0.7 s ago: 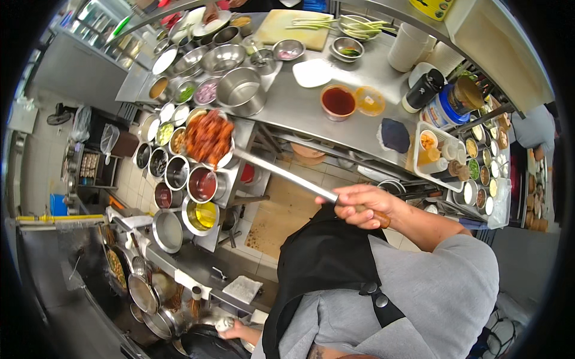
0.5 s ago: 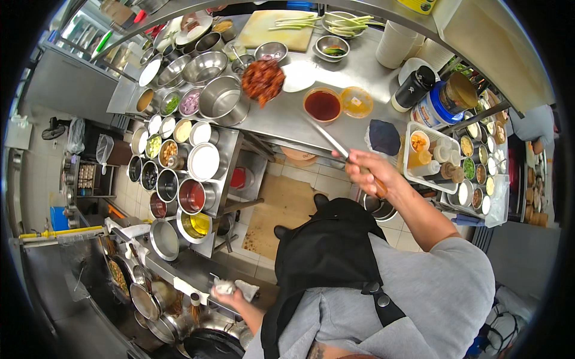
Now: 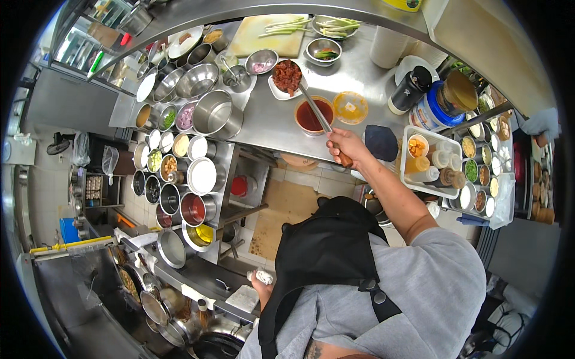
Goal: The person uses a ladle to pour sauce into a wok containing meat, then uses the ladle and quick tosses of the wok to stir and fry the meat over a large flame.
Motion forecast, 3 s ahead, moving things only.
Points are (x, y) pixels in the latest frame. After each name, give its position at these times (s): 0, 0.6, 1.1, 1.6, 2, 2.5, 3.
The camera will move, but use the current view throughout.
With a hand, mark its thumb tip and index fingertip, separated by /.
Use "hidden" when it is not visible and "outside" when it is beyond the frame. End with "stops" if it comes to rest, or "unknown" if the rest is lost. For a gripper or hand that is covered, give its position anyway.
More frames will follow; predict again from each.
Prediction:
long-handled metal ladle: (309, 101) (312, 96) (312, 100) (313, 97) (317, 92) (316, 88) (308, 93)
crumpled white cloth: (263, 277) (268, 273) (273, 271) stops
left hand: (253, 270)/(258, 269) (259, 265)/(265, 263) (268, 264)/(273, 264) stops
right hand: (328, 135)/(327, 134) (335, 139)/(335, 142) (329, 144)/(331, 134) (333, 144)/(334, 134) (336, 140)/(334, 140) (338, 136)/(336, 137) (336, 145)/(335, 146)

